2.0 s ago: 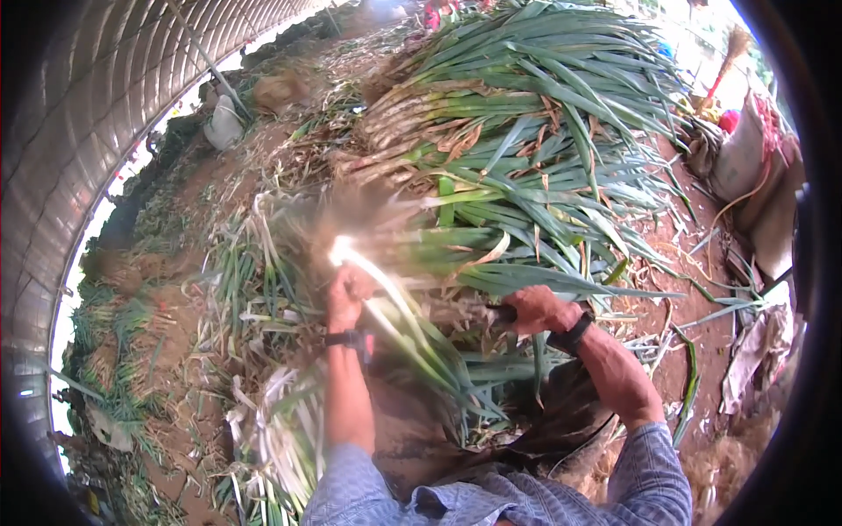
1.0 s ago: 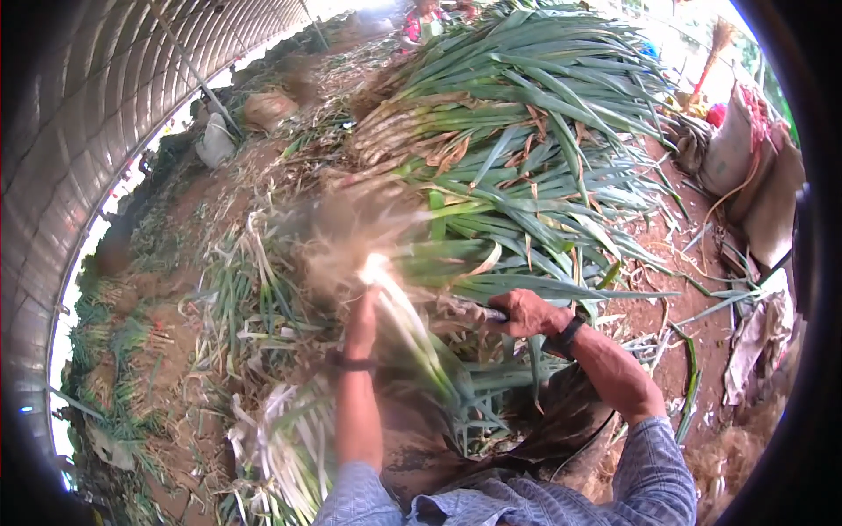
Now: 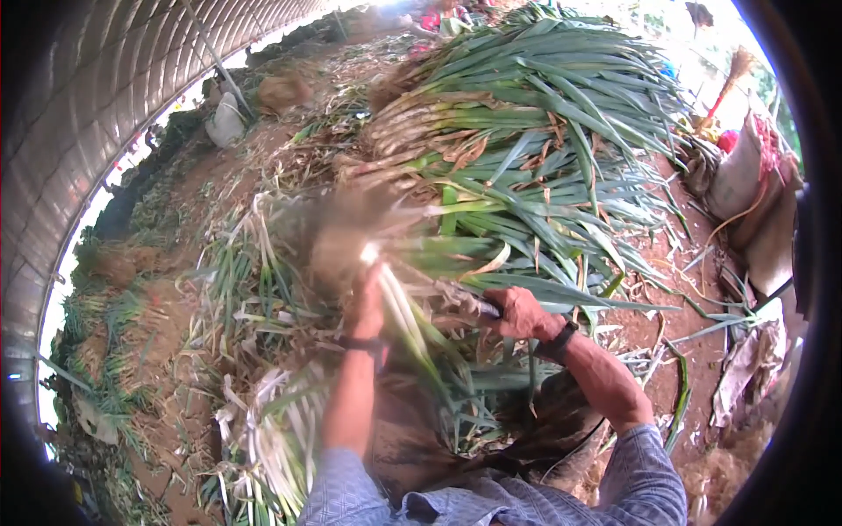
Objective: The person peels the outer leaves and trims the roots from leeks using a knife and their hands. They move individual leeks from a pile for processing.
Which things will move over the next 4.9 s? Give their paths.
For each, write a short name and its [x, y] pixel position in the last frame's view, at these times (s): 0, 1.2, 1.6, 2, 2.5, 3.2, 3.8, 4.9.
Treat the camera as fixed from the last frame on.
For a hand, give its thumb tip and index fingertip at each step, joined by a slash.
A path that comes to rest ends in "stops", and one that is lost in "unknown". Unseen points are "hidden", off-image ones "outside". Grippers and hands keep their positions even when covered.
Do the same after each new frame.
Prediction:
dark-handled knife: [474, 304] [477, 330] [487, 327] [495, 310] [509, 303] [521, 283] [504, 330] [492, 326]
pair of leeks: [413, 335] [263, 302] [228, 392] hidden hidden hidden hidden hidden
slender leeks: hidden hidden [444, 290] [444, 290] [450, 284] [461, 279] [448, 330] [439, 336]
left hand: [378, 266]/[379, 259] [195, 250]/[208, 261] [217, 350]/[208, 350] [375, 303]/[375, 303] [419, 288]/[425, 292] [415, 270]/[425, 266] [413, 297]/[424, 297] [414, 299]/[413, 299]
right hand: [485, 321]/[480, 304] [496, 343]/[491, 325] [503, 341]/[507, 324] [501, 335]/[513, 323] [520, 322]/[527, 309] [538, 315]/[546, 306] [516, 340]/[518, 330] [506, 337]/[507, 327]

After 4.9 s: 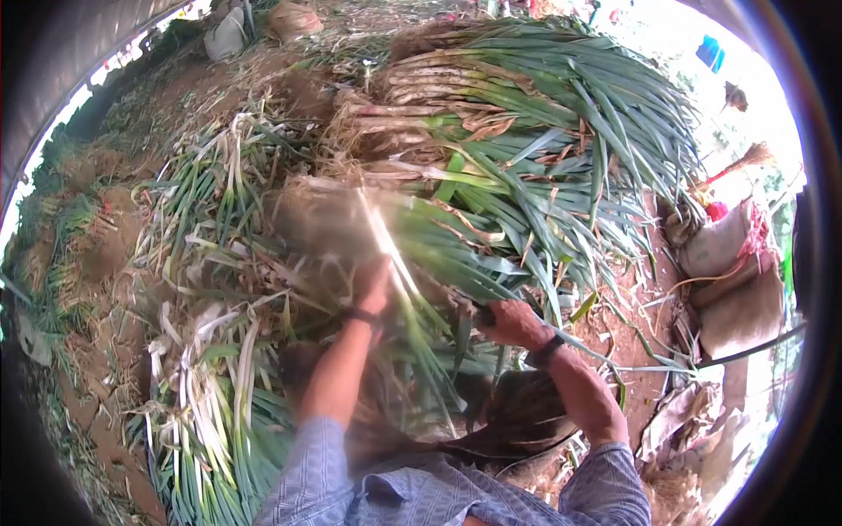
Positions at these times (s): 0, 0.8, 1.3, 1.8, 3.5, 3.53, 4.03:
dark-handled knife: [468, 308] [460, 283] [463, 278] [543, 237] [451, 311] [450, 311] [451, 295]
slender leeks: [409, 305] [415, 301] [426, 323] [380, 332] [371, 266] [370, 267] [386, 255]
left hand: [386, 260]/[385, 259] [406, 264]/[401, 263] [428, 311]/[420, 303] [386, 336]/[382, 334] [342, 215]/[354, 217] [340, 215]/[352, 218] [341, 208]/[362, 202]
right hand: [481, 322]/[482, 312] [462, 299]/[473, 293] [459, 298]/[469, 290] [538, 267]/[534, 268] [472, 325]/[478, 308] [471, 329]/[477, 311] [458, 314]/[465, 296]

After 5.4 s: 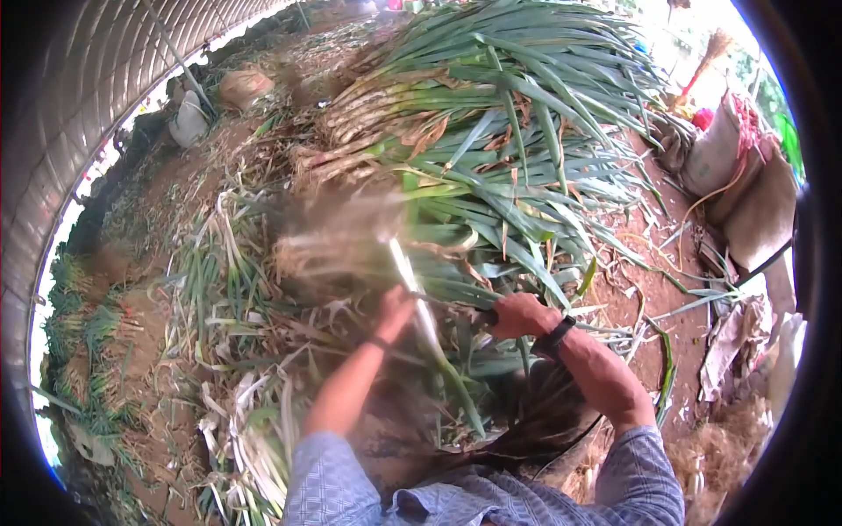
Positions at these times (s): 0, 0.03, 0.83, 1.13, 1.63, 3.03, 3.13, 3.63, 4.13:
dark-handled knife: [474, 314] [473, 315] [465, 318] [459, 304] [453, 307] [454, 306] [459, 304] [459, 303] [467, 302]
slender leeks: [429, 331] [429, 332] [411, 339] [410, 338] [415, 334] [353, 334] [317, 335] [158, 468] hidden
left hand: [410, 291]/[410, 293] [406, 288]/[406, 289] [385, 286]/[390, 287] [379, 278]/[383, 278] [377, 275]/[382, 276] [275, 268]/[302, 275] [226, 260]/[255, 267] [154, 362]/[150, 365] [341, 266]/[340, 266]
right hand: [480, 322]/[496, 317] [480, 322]/[495, 318] [474, 330]/[489, 322] [467, 319]/[479, 309] [460, 318]/[476, 311] [469, 320]/[483, 310] [474, 322]/[486, 309] [470, 316]/[479, 303] [477, 318]/[487, 308]

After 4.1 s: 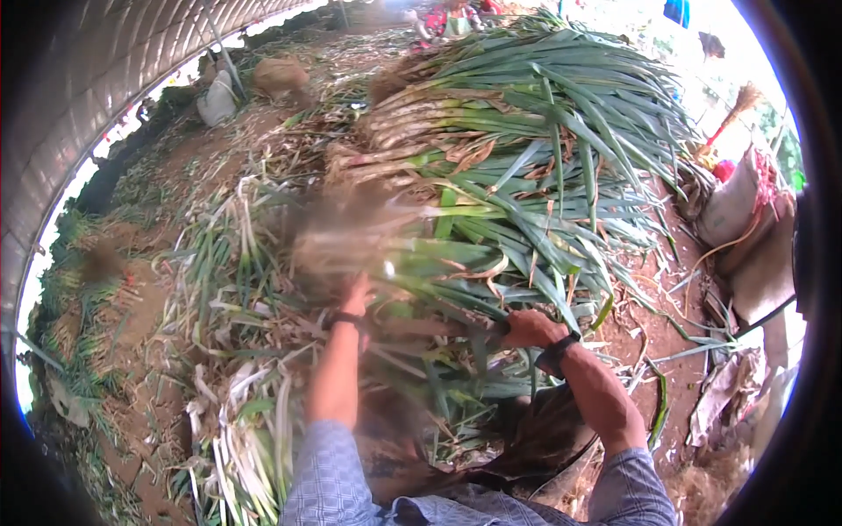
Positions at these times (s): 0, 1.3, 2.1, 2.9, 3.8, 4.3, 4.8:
dark-handled knife: [487, 323] [530, 336] [533, 333] [524, 325] [515, 313] [497, 324] [477, 306]
long curved leek: [421, 285] [468, 328] [458, 310] [465, 308] [468, 316] [458, 320] [451, 314]
left hand: [362, 270]/[361, 270] [472, 329]/[476, 325] [442, 305]/[436, 305] [441, 308]/[437, 308] [420, 279]/[422, 275] [414, 279]/[433, 277] [419, 281]/[425, 280]
right hand: [495, 341]/[505, 332] [543, 354]/[545, 346] [544, 353]/[550, 342] [529, 343]/[538, 334] [523, 334]/[526, 321] [505, 336]/[511, 321] [487, 322]/[498, 316]

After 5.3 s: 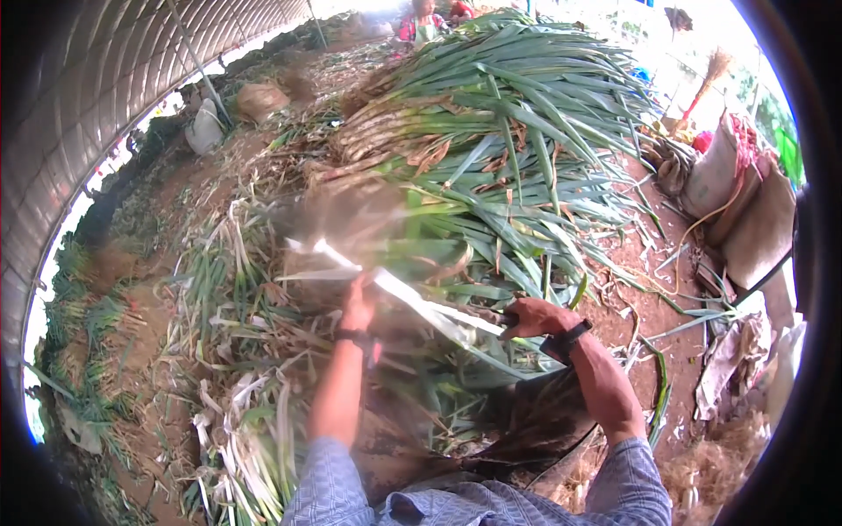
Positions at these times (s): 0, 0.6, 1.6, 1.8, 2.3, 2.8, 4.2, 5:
dark-handled knife: [491, 316] [464, 310] [451, 300] [437, 299] [451, 312] [480, 320] [489, 282] [491, 287]
long curved leek: [421, 305] [417, 306] [418, 298] [417, 300] [429, 322] [295, 291] hidden hidden
left hand: [361, 272]/[370, 269] [364, 276]/[377, 270] [365, 274]/[386, 271] [374, 274]/[390, 275] [390, 289]/[395, 288] [175, 180]/[186, 189] [446, 320]/[451, 305] [337, 282]/[335, 267]
right hand: [501, 339]/[510, 325] [479, 319]/[474, 307] [454, 313]/[465, 299] [442, 309]/[451, 293] [460, 326]/[464, 312] [492, 334]/[486, 321] [500, 299]/[502, 299] [506, 309]/[510, 308]

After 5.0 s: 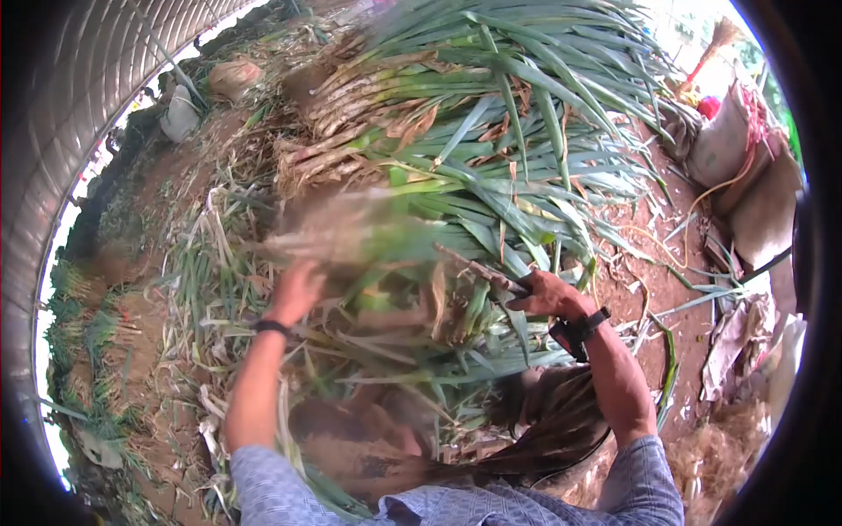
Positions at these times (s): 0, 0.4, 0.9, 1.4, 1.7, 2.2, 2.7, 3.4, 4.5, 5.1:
dark-handled knife: [495, 279] [495, 273] [498, 308] [474, 310] [483, 297] [497, 288] [474, 314] [501, 315] [468, 315] [457, 316]
thick leafy leek: [382, 246] [393, 239] [407, 295] [399, 294] [405, 276] [439, 296] [443, 306] [419, 301] [362, 286] [380, 279]
left hand: [319, 280]/[315, 263] [419, 249]/[406, 229] [406, 319]/[399, 309] [388, 306]/[389, 309] [387, 287]/[387, 283] [442, 304]/[449, 295] [460, 318]/[464, 307] [390, 297]/[395, 296] [328, 257]/[329, 265] [333, 261]/[356, 261]
right hand: [513, 305]/[517, 301] [514, 305]/[523, 296] [515, 329]/[521, 317] [488, 330]/[497, 316] [503, 320]/[514, 306] [520, 314]/[529, 300] [483, 329]/[490, 312] [519, 335]/[521, 317] [488, 329]/[497, 317] [476, 327]/[481, 316]

